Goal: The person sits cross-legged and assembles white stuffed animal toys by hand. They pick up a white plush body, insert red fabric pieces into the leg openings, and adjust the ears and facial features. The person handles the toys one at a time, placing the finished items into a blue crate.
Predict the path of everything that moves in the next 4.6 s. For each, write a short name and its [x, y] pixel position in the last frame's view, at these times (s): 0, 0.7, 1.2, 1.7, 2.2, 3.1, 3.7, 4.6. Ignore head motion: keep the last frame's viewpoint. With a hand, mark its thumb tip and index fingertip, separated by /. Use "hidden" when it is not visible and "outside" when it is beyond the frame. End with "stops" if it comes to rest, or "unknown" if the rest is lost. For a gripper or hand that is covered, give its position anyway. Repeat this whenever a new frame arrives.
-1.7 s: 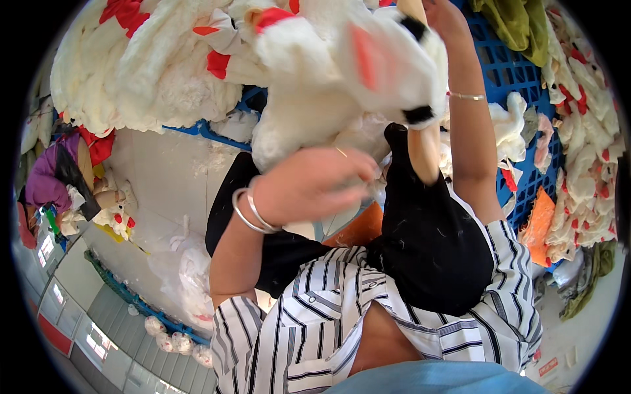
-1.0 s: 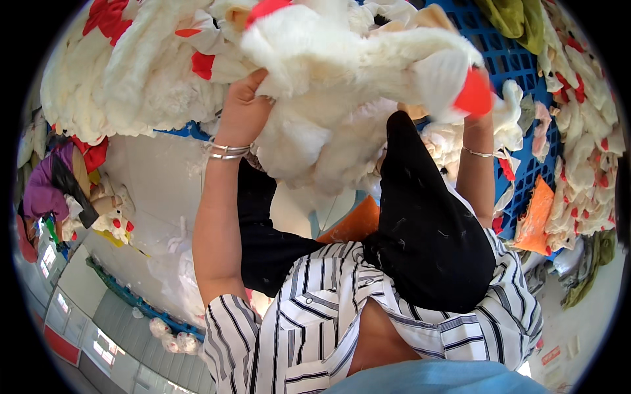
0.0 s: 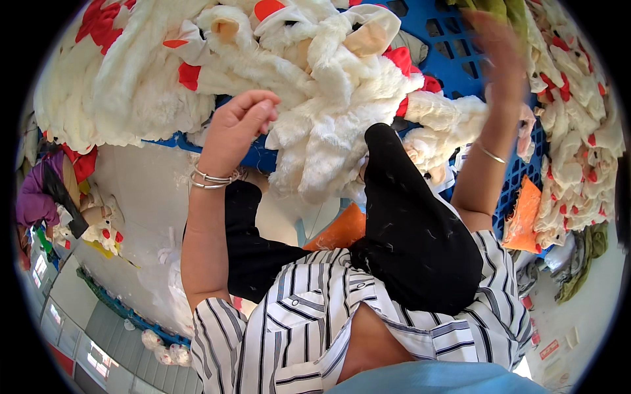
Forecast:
white plush lamb skin with red paws: [345, 64] [279, 80] [269, 137] [277, 114] [253, 122] [292, 120] [291, 126] [290, 125]
left hand: [266, 104]/[276, 101] [254, 106]/[249, 83] [191, 112]/[220, 95] [158, 111]/[163, 96] [130, 117]/[138, 110] [259, 105]/[253, 89] [255, 105]/[255, 101] [255, 108]/[255, 97]
right hand: [495, 48]/[488, 25] [307, 118]/[307, 116] [303, 75]/[287, 75] [376, 26]/[377, 38] [394, 31]/[381, 26] [264, 94]/[260, 72] [270, 99]/[260, 76] [272, 105]/[272, 78]

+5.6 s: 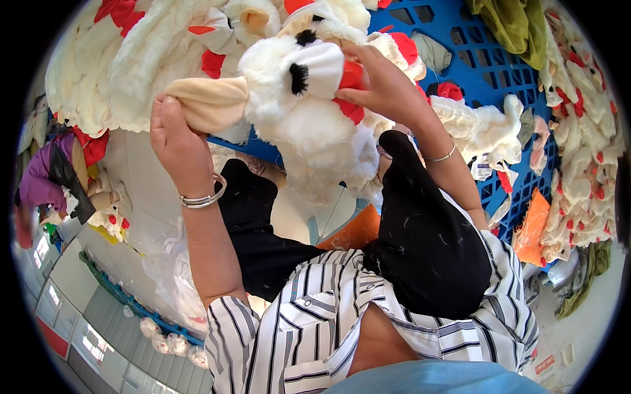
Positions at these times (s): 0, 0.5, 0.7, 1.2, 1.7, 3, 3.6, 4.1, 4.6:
white plush lamb skin with red paws: [311, 108] [289, 130] [292, 130] [353, 81] [349, 89] [338, 92] [315, 76] [311, 80] hidden
left hand: [165, 99]/[181, 86] [167, 96]/[192, 84] [193, 96]/[211, 92] [170, 77]/[176, 57] [241, 86]/[249, 72] [207, 89]/[213, 80] [129, 113]/[129, 101] [220, 154]/[227, 139] [187, 106]/[204, 82]
right hand: [346, 89]/[347, 56] [331, 114]/[319, 88] [333, 107]/[325, 96] outside [428, 67]/[427, 56] [411, 77]/[408, 61] [438, 58]/[438, 52] [318, 126]/[315, 99] [517, 16]/outside

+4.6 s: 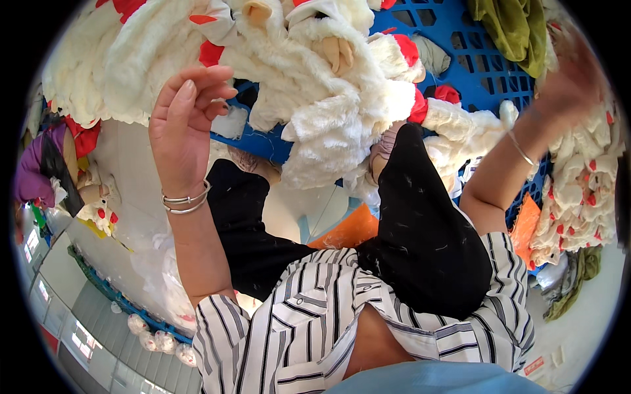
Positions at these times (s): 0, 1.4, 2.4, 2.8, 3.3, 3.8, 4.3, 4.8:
white plush lamb skin with red paws: [340, 69] [299, 134] [316, 109] [309, 127] [306, 145] [317, 128] [298, 140] [298, 121]
left hand: [185, 92]/[205, 68] [235, 103]/[248, 85] [184, 118]/[190, 123] [264, 103]/[260, 75] [284, 78]/[298, 87] [294, 117]/[297, 108] [276, 74]/[297, 77] [242, 66]/[260, 67]
right hand: [522, 25]/[523, 9] [341, 123]/[329, 102] [469, 39]/[452, 27] [386, 99]/[374, 109] [301, 128]/[300, 113] [346, 79]/[357, 75] [293, 147]/[326, 121] [380, 45]/[381, 68]

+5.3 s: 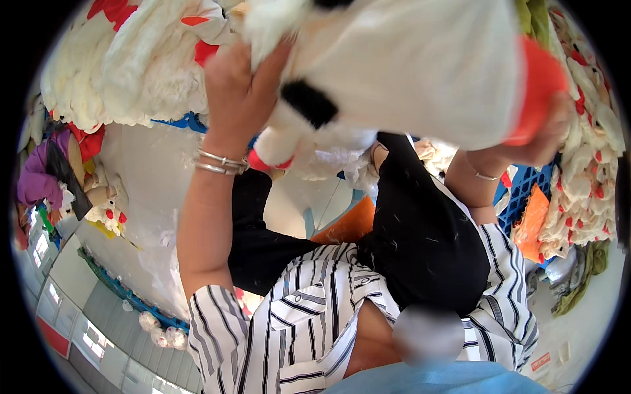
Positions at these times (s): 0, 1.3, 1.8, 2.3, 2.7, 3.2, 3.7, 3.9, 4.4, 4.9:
white plush lamb skin with red paws: [350, 84] [351, 29] [351, 30] [348, 31] [368, 39] [374, 48] [370, 45] [368, 53] [355, 45] [342, 59]
left hand: [265, 45]/[266, 28] [320, 63]/[313, 40] [306, 50]/[311, 44] [291, 38]/[299, 30] [409, 52]/[415, 46] [406, 55]/[408, 37] [381, 68]/[377, 61] [320, 53]/[310, 58] outside [305, 68]/[308, 75]
right hand: [494, 73]/[506, 49] [372, 79]/[367, 66] [417, 36]/[418, 26] [412, 55]/[412, 43] [435, 64]/[433, 52] [428, 67]/[422, 50] [404, 89]/[413, 73] [459, 83]/[459, 67] [485, 5]/outside [382, 60]/[379, 62]

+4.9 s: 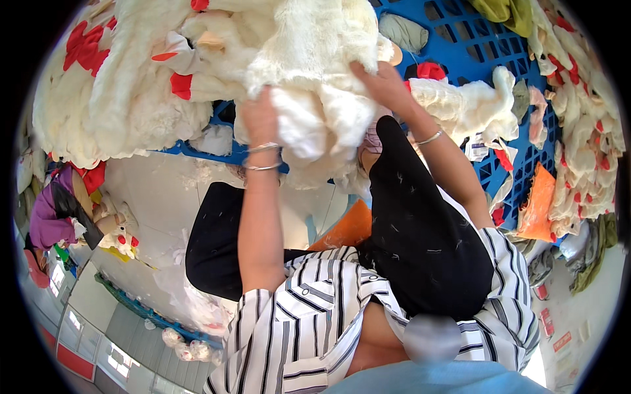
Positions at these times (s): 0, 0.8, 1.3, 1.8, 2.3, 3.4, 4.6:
white plush lamb skin with red paws: [227, 64] [227, 64] [249, 78] [245, 140] [208, 131] [202, 167] [214, 169]
left hand: [279, 85]/[285, 91] [250, 170]/[252, 171] [291, 154]/[284, 130] [233, 140]/[241, 118] [262, 158]/[264, 134] [184, 131]/[194, 114] [191, 128]/[206, 117]

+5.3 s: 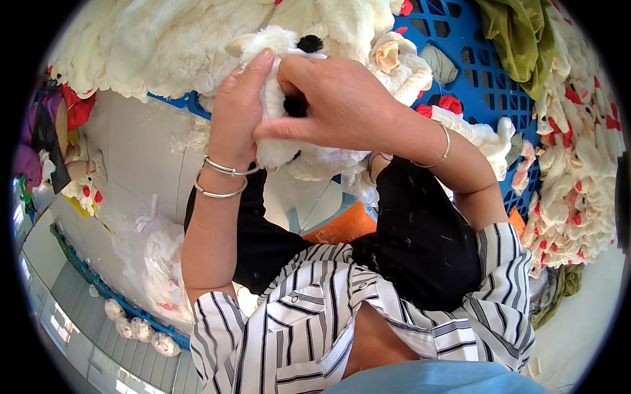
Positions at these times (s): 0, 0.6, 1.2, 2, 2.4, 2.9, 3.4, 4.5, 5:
white plush lamb skin with red paws: [286, 94] [284, 97] [328, 62] [332, 63] [309, 57] [292, 53] [300, 51] hidden hidden
white plush lamb skin with red paws: [399, 71] [399, 71] [399, 71] [399, 71] [399, 71] [399, 71] [399, 71] [399, 71] [357, 66]
left hand: [264, 53]/[283, 57] [212, 45]/[241, 41] [232, 42]/[233, 33] [310, 85]/[310, 68] [227, 48]/[229, 56] [169, 59]/[171, 55] [126, 80]/[127, 67] [230, 63]/[253, 53] [323, 97]/[326, 85]
right hand: [275, 119]/[303, 100] [336, 82]/[343, 94] [353, 28]/[342, 10] [342, 72]/[340, 70] [375, 71]/[374, 40] [380, 62]/[381, 50] [439, 35]/[435, 29] [534, 32]/[518, 18] [398, 26]/[387, 24]

